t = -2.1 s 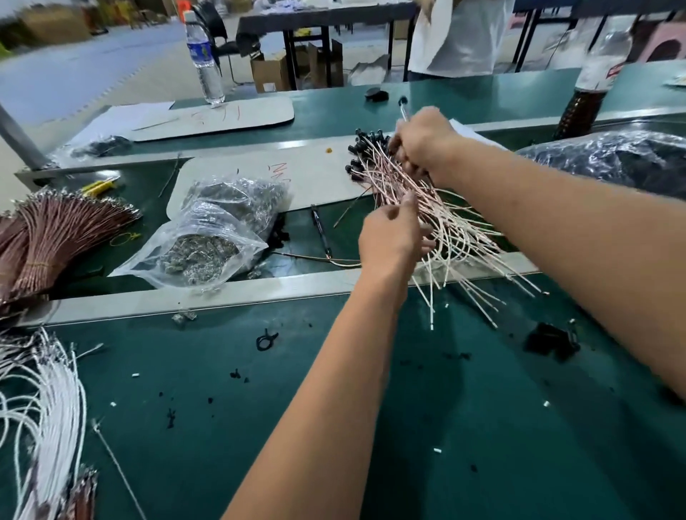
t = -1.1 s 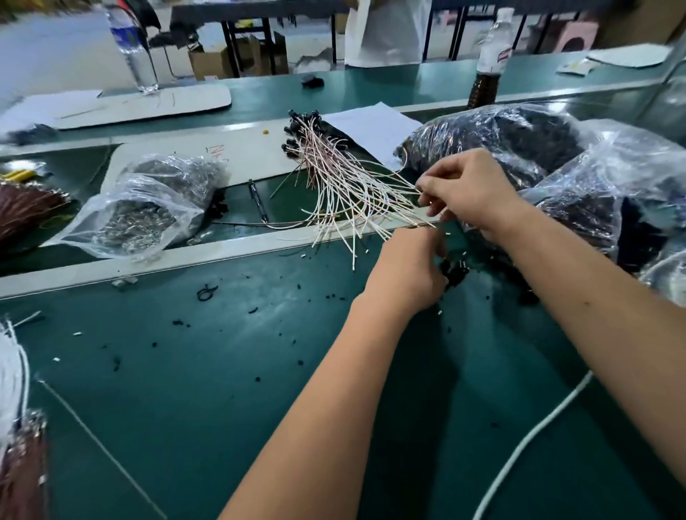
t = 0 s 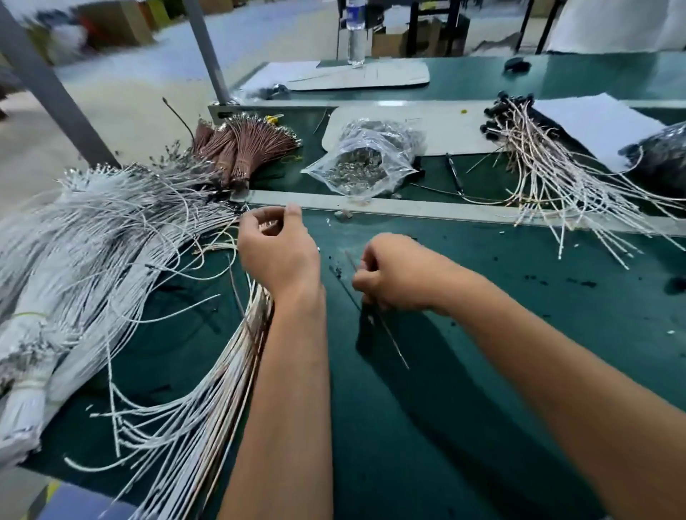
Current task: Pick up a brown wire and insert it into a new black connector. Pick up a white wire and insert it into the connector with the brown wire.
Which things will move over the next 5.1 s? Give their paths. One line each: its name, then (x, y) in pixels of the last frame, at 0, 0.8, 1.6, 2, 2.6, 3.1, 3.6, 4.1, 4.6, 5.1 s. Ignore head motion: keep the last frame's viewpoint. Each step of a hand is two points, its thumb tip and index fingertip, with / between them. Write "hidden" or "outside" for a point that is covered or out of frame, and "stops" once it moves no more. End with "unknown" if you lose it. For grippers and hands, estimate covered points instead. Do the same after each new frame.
small black connector: hidden (497, 241) (513, 246) (517, 238) (540, 260) (522, 246) (388, 188) hidden hidden hidden
brown wire: (379, 315) (610, 232) (615, 232) (608, 238) (599, 213) (468, 204) (406, 249) (375, 262) (345, 276) (313, 290)
white wire: hidden hidden hidden hidden hidden hidden hidden hidden (255, 239) (339, 195)
left hand: (290, 204)/(285, 212) (489, 253)/(483, 237) (509, 249)/(507, 241) (517, 246)/(497, 227) (550, 270)/(541, 264) (529, 233)/(516, 231) (393, 169)/(376, 175) (246, 229)/(235, 240) (243, 213)/(233, 223) (339, 208)/(332, 208)
right hand: (360, 279)/(378, 287) (607, 222)/(610, 224) (570, 234)/(581, 230) (572, 236)/(577, 235) (546, 241)/(555, 252) (520, 258)/(521, 263) (439, 307)/(468, 318) (249, 241)/(257, 243) (265, 263)/(275, 256) (341, 103)/(343, 111)

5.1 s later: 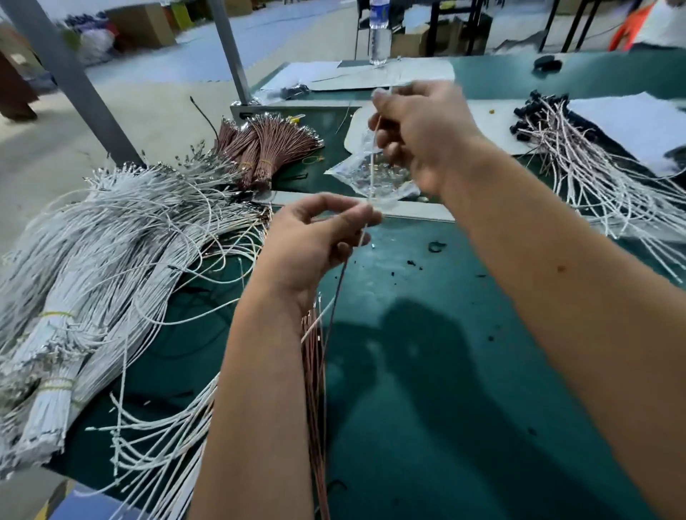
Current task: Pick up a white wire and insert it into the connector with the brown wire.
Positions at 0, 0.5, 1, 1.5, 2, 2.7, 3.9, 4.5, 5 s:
small black connector: hidden hidden (488, 232) (520, 238) (519, 232) (516, 242) (524, 247) (541, 255) (547, 256)
brown wire: (337, 295) (518, 320) (467, 322) (459, 299) (449, 328) hidden hidden (427, 324) (439, 310)
white wire: (370, 198) (533, 264) (600, 233) (652, 225) (651, 221) outside (636, 222) (624, 226) (624, 231)
left hand: (371, 212)/(363, 211) (542, 225)/(528, 223) (496, 227)/(486, 231) (518, 257)/(511, 239) (514, 247)/(522, 229) (520, 258)/(517, 240) (526, 267)/(526, 243) (532, 268)/(537, 240) (538, 268)/(546, 248)
right hand: (374, 102)/(377, 109) (522, 276)/(535, 304) (606, 225)/(589, 236) (621, 226)/(626, 229) (613, 227)/(633, 229) (608, 230)/(622, 228) (596, 233)/(593, 250) (589, 237)/(586, 258) (581, 242)/(590, 264)

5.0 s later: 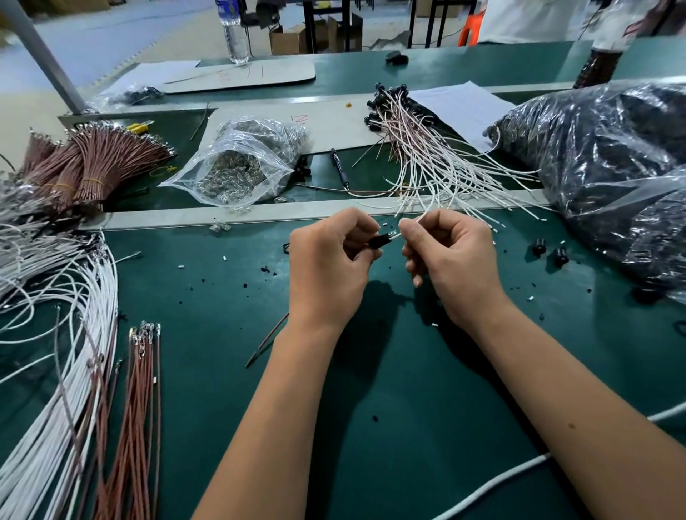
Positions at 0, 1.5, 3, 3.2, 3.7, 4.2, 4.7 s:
small black connector: (378, 241) (389, 229) (394, 226) (365, 226) (359, 227) (355, 222) (359, 238)
brown wire: (289, 315) hidden (286, 327) (279, 330) (339, 335) (351, 321) hidden
white wire: (431, 208) (440, 205) (439, 203) (447, 203) (429, 207) (433, 210) (442, 203)
left hand: (375, 253)/(374, 234) (388, 245)/(377, 232) (385, 233)/(378, 228) (351, 224)/(368, 220) (385, 231)/(363, 229) (377, 238)/(359, 226) (370, 245)/(363, 237)
right hand: (403, 223)/(412, 242) (405, 225)/(413, 235) (405, 218)/(411, 233) (420, 213)/(424, 223) (396, 230)/(403, 242) (397, 229)/(399, 227) (416, 212)/(419, 220)

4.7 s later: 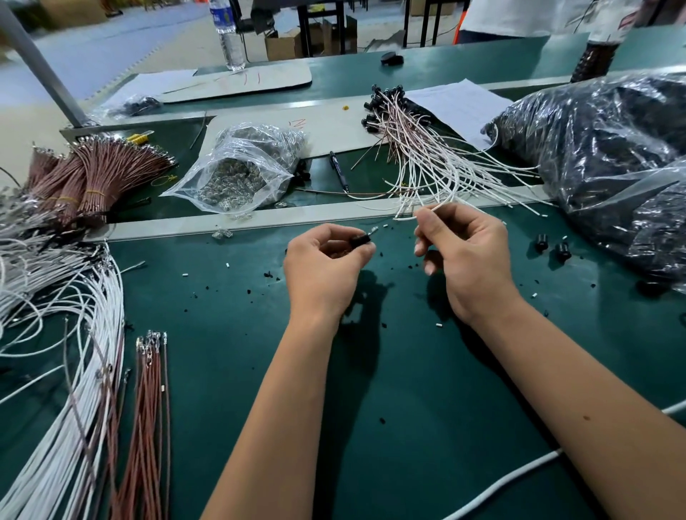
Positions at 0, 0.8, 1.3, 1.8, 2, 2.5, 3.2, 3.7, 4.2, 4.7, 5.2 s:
small black connector: (360, 240) (384, 236) (391, 239) (389, 239) (391, 242) (387, 242) (391, 240) (396, 241) (397, 236) (400, 233) (400, 228)
left hand: (371, 247)/(364, 239) (374, 240)/(379, 236) (388, 243)/(386, 235) (388, 258)/(382, 238) (388, 258)/(381, 242) (387, 258)/(381, 239) (393, 252)/(385, 240) (399, 260)/(390, 244) (398, 252)/(388, 238) (402, 252)/(390, 239) (404, 243)/(388, 232)
right hand: (415, 213)/(419, 220) (404, 221)/(408, 228) (407, 223)/(407, 228) (401, 227)/(407, 237) (404, 231)/(409, 240) (403, 228)/(411, 236) (403, 225)/(410, 235) (411, 223)/(415, 238) (409, 221)/(414, 238) (413, 221)/(418, 232) (413, 220)/(412, 234)

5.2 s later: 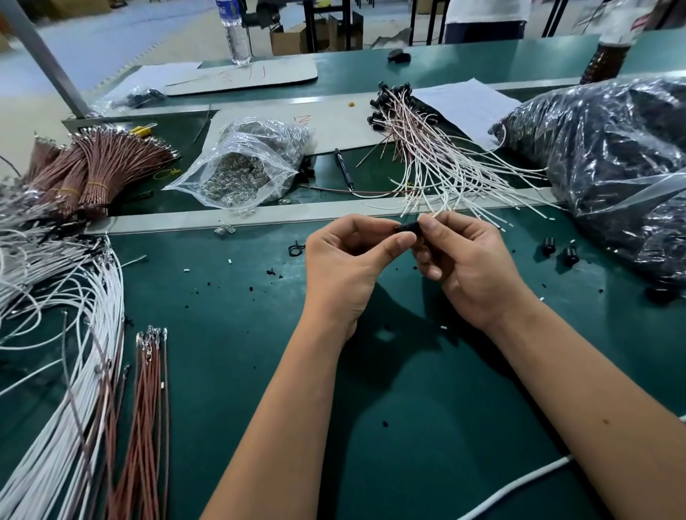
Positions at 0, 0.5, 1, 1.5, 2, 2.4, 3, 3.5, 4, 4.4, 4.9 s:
small black connector: (407, 228) (408, 236) (409, 243) (399, 241) (413, 228) (426, 222) (411, 225) (384, 231) (397, 228) (404, 224) (401, 211)
brown wire: hidden hidden hidden hidden (350, 303) (371, 293) (451, 339) (438, 334) (418, 332) (433, 333) (417, 311)
white wire: (442, 209) (445, 210) (443, 212) (435, 211) (433, 209) (420, 224) (419, 286) (393, 269) (402, 270) (413, 277) (386, 315)
left hand: (411, 244)/(394, 232) (406, 252)/(395, 241) (410, 260)/(399, 249) (388, 240)/(391, 245) (368, 238)/(373, 252) (376, 254)/(368, 264) (377, 244)/(367, 254) (391, 250)/(383, 242) (387, 278)/(385, 278) (404, 268)/(404, 267) (392, 323)/(381, 316)
right hand: (421, 220)/(419, 235) (420, 225)/(420, 240) (415, 223)/(414, 242) (403, 231)/(406, 241) (419, 221)/(417, 228) (432, 211)/(435, 214) (418, 213)/(413, 222) (392, 250)/(393, 227) (392, 239)/(396, 231) (396, 232)/(405, 235) (393, 215)/(398, 223)

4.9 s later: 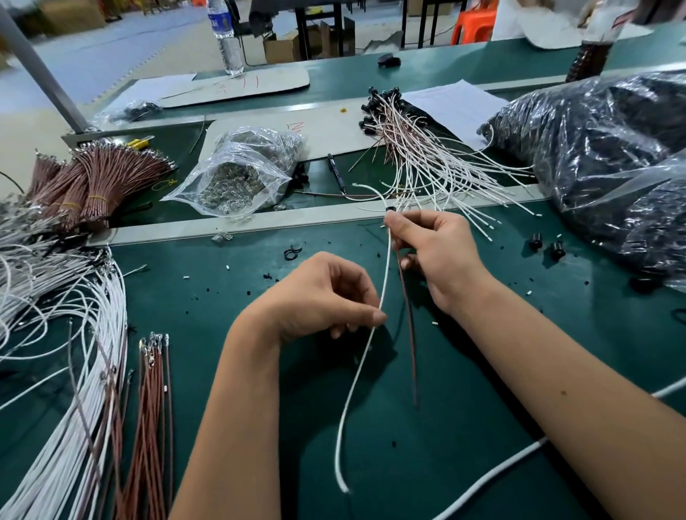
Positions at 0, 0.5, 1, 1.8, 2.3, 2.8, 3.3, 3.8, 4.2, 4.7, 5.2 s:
small black connector: (390, 212) (408, 205) (373, 238) (368, 234) (365, 229) (365, 232) stops
brown wire: (409, 309) (409, 299) (405, 342) (415, 263) (434, 274) (434, 276) (430, 276) (422, 263) stops
white wire: (378, 313) (374, 358) (389, 356) (379, 366) (380, 366) (380, 363) (382, 362) (381, 358) (378, 358) stops
left hand: (384, 321)/(373, 314) (371, 351)/(368, 342) (383, 253)/(376, 240) (379, 252)/(366, 239) (376, 246)/(363, 234) (345, 219)/(362, 230) (365, 240)/(361, 234) (374, 251)/(365, 232) stops
right hand: (383, 217)/(388, 225) (401, 212)/(403, 217) (371, 251)/(378, 240) (379, 250)/(372, 251) (382, 243)/(375, 250) (376, 246)/(374, 250) (379, 244)/(376, 258) (381, 241)/(376, 243) (379, 241)/(376, 240) (375, 246)/(375, 242) (374, 249)/(376, 241)

